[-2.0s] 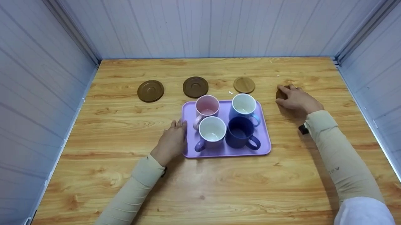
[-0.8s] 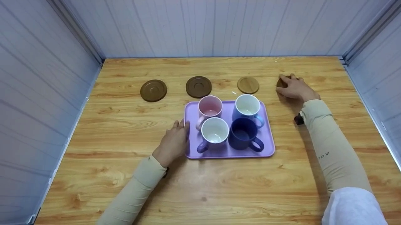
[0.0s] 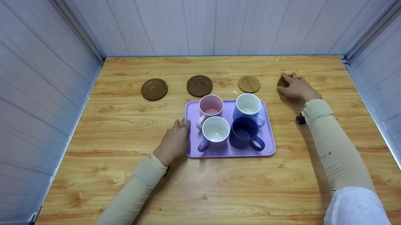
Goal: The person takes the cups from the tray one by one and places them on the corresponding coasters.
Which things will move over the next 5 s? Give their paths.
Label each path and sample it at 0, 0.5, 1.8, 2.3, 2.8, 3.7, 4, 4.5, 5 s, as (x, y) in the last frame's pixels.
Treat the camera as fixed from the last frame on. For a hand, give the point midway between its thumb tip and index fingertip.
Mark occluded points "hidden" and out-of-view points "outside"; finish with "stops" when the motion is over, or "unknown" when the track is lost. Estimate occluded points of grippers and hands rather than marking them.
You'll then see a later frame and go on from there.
left hand: (187, 126) (187, 126) (187, 125) (187, 125) (187, 125) (187, 125) (187, 116) (197, 118) (201, 122)
right hand: (277, 78) (287, 73) (264, 124) stops

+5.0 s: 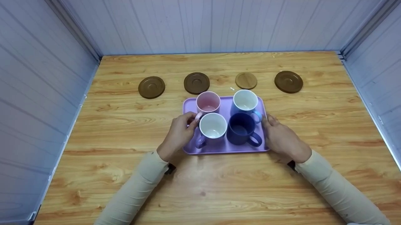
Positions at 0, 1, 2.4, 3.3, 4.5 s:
pink mug: (208, 105) (208, 105) (181, 80) (143, 62) (143, 77)
left hand: (198, 119) (198, 119) (170, 94) (134, 77) (137, 88)

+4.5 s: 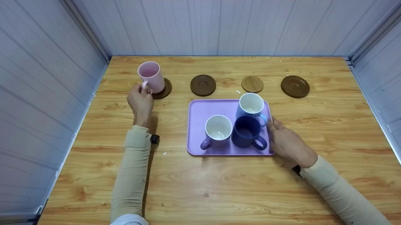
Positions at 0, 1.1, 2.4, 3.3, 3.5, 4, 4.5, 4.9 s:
left hand: (145, 88) (149, 89) (136, 77) (187, 100) (195, 114) (206, 137) (207, 145) (207, 145)

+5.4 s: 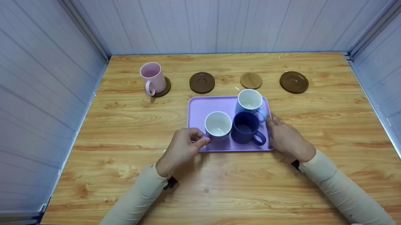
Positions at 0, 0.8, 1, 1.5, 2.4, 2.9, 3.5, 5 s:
purple mug with white interior: (217, 128) (217, 126) (217, 124) (213, 106) (207, 73) (201, 61) (197, 56) (202, 69)
left hand: (206, 141) (206, 136) (205, 133) (199, 115) (191, 83) (188, 71) (188, 64) (199, 75)

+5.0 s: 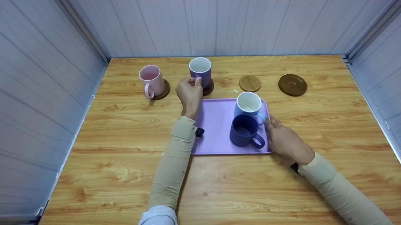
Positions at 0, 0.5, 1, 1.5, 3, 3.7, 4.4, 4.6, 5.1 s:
left hand: (198, 78) (199, 79) (200, 81) (200, 81) (195, 67) (223, 76) (210, 102) (204, 104) (196, 113)

